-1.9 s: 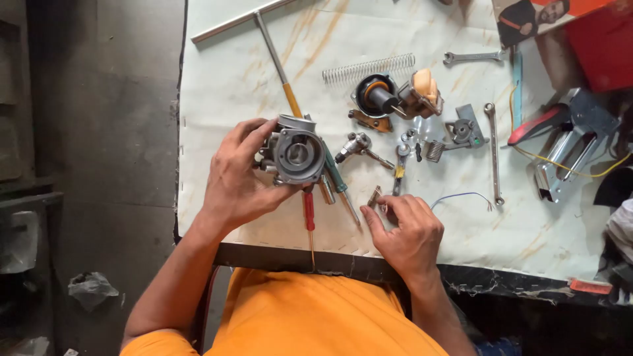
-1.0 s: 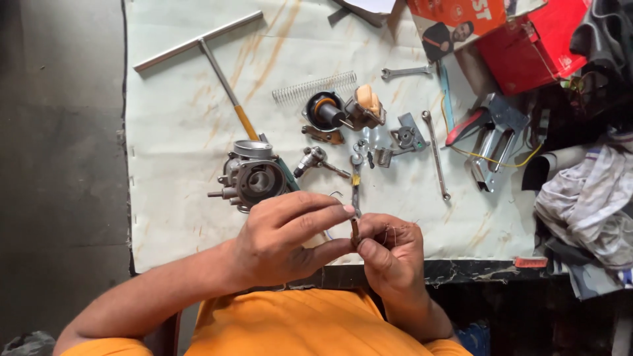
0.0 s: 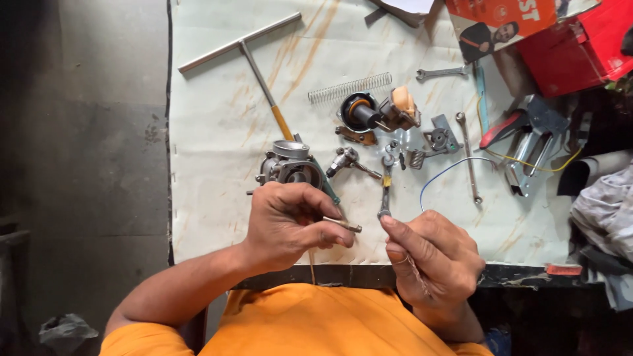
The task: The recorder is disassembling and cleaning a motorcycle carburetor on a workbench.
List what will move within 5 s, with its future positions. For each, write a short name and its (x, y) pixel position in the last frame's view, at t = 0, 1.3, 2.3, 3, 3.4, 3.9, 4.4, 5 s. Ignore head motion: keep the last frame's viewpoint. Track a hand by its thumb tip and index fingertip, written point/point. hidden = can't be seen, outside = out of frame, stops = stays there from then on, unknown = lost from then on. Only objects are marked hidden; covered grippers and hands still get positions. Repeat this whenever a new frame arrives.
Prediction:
small brass jet tube: (342, 224) (349, 230) (358, 231) (358, 228) (361, 228) (364, 221) (353, 218) (364, 229)
thin blue wire with frayed copper ends: (431, 181) (451, 176) (379, 174) (393, 176) (372, 185) (380, 184) (401, 186) (447, 187)
left hand: (344, 229)/(335, 220) (355, 245)/(335, 226) (365, 244)/(343, 190) (362, 236)/(360, 220) (370, 239)/(346, 225) (364, 231)/(358, 214) (353, 224)/(347, 202) (364, 237)/(352, 206)
right hand: (380, 237)/(389, 213) (378, 229)/(383, 206) (377, 228)/(391, 219) (385, 230)/(389, 222) (377, 229)/(389, 225) (379, 221)/(391, 215) (397, 223)/(412, 216) (432, 241)/(449, 226)

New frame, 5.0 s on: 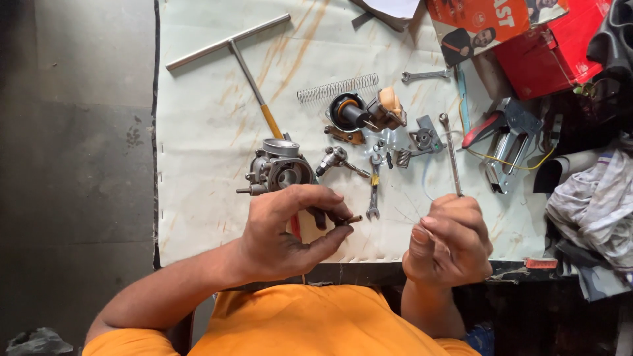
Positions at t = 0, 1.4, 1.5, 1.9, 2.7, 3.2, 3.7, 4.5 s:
small brass jet tube: (348, 221) (351, 232) (351, 232) (350, 232) (350, 237) (348, 233) (345, 226) (349, 230)
thin blue wire with frayed copper ends: (425, 178) (427, 179) (426, 179) (433, 182) (432, 187) (422, 177) (398, 176) (390, 177)
left hand: (348, 229)/(336, 197) (347, 240)/(341, 209) (348, 240)/(341, 209) (346, 242)/(338, 210) (346, 248)/(338, 210) (345, 238)/(339, 217) (345, 237)/(337, 210) (346, 233)/(337, 204)
right hand: (413, 230)/(429, 216) (396, 231)/(416, 225) (399, 230)/(416, 224) (398, 238)/(416, 232) (391, 246)/(408, 240) (383, 235)/(397, 230) (368, 227)/(383, 224) (361, 227)/(374, 223)

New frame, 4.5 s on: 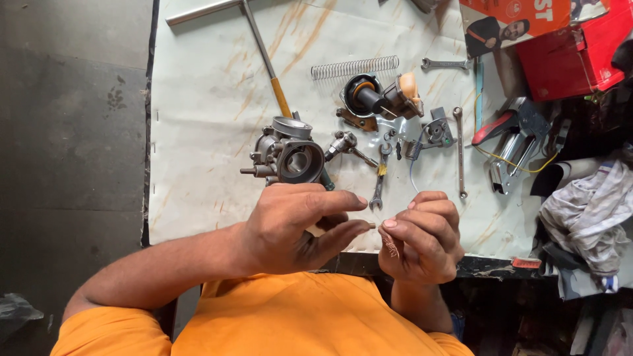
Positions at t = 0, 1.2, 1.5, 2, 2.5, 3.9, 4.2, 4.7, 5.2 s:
small brass jet tube: (367, 225) (346, 190) (351, 190) (376, 116) (591, 140) hidden hidden outside outside
thin blue wire with frayed copper ends: (411, 172) (426, 175) (428, 172) (593, 114) outside outside outside outside outside
left hand: (362, 228)/(358, 198) (335, 190)/(331, 170) (343, 200)/(344, 175) (381, 115)/(377, 89) (520, 159)/(588, 134) unknown
right hand: (375, 222)/(390, 219) (400, 218)/(415, 211) (399, 211)/(418, 200) (549, 175)/(572, 172) (574, 201)/outside (534, 198)/(611, 240) (539, 200)/(611, 246) (543, 202)/(616, 249) (550, 202)/(620, 248)

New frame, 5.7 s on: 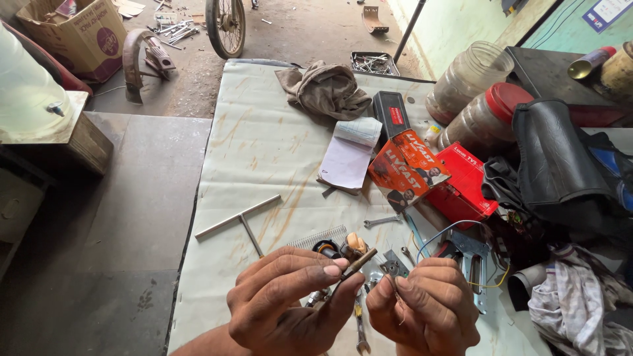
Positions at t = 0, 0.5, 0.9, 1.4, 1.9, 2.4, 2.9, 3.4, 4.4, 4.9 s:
small brass jet tube: (359, 262) (360, 260) (360, 260) (361, 263) (360, 264) (362, 264) (359, 261) (359, 263) (367, 263) (370, 271)
thin blue wire with frayed copper ends: (428, 241) (430, 243) (430, 242) (431, 241) (430, 241) (426, 239) (424, 237) (423, 236) (421, 233) (415, 231)
left hand: (361, 276)/(331, 262) (360, 272)/(331, 260) (357, 269)/(332, 261) (360, 274)/(331, 267) (358, 273)/(332, 265) (361, 276)/(333, 262) (348, 270)/(328, 249) (353, 272)/(331, 253) (364, 276)/(339, 257) (366, 278)/(345, 263)
right hand: (386, 272)/(407, 280) (388, 271)/(407, 279) (388, 273)/(408, 279) (388, 272)/(409, 278) (388, 272)/(410, 278) (392, 272)/(414, 275) (389, 273)/(409, 276) (391, 274)/(413, 276) (386, 262)/(405, 264) (383, 263)/(399, 252)

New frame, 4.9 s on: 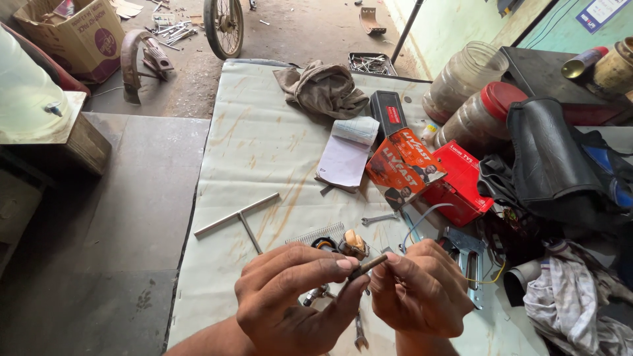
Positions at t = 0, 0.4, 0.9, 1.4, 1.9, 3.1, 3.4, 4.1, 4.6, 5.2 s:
small brass jet tube: (368, 266) (372, 266) (371, 264) (365, 257) (354, 245) (361, 250) stops
left hand: (364, 274)/(343, 259) (366, 274)/(346, 261) (364, 266)/(347, 252) (362, 261)/(336, 242) (351, 249)/(326, 231) (360, 257)/(333, 242) stops

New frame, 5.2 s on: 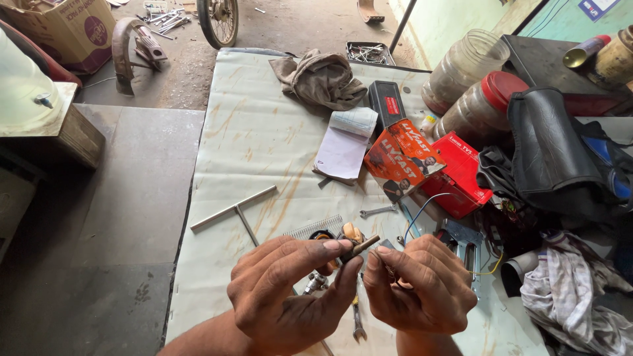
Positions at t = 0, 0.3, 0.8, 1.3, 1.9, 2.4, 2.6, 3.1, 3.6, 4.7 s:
thin blue wire with frayed copper ends: (413, 218) (414, 217) (414, 216) (416, 218) (416, 218) (415, 218) (415, 218) (415, 218) (415, 219) (385, 215)
left hand: (361, 254)/(331, 237) (361, 255)/(331, 239) (360, 258)/(330, 239) (359, 253)/(329, 238) (362, 259)/(332, 241) (360, 258)/(342, 245) (361, 259)/(342, 247) (368, 263)/(343, 251) (358, 253)/(350, 230) (362, 260)/(363, 243)

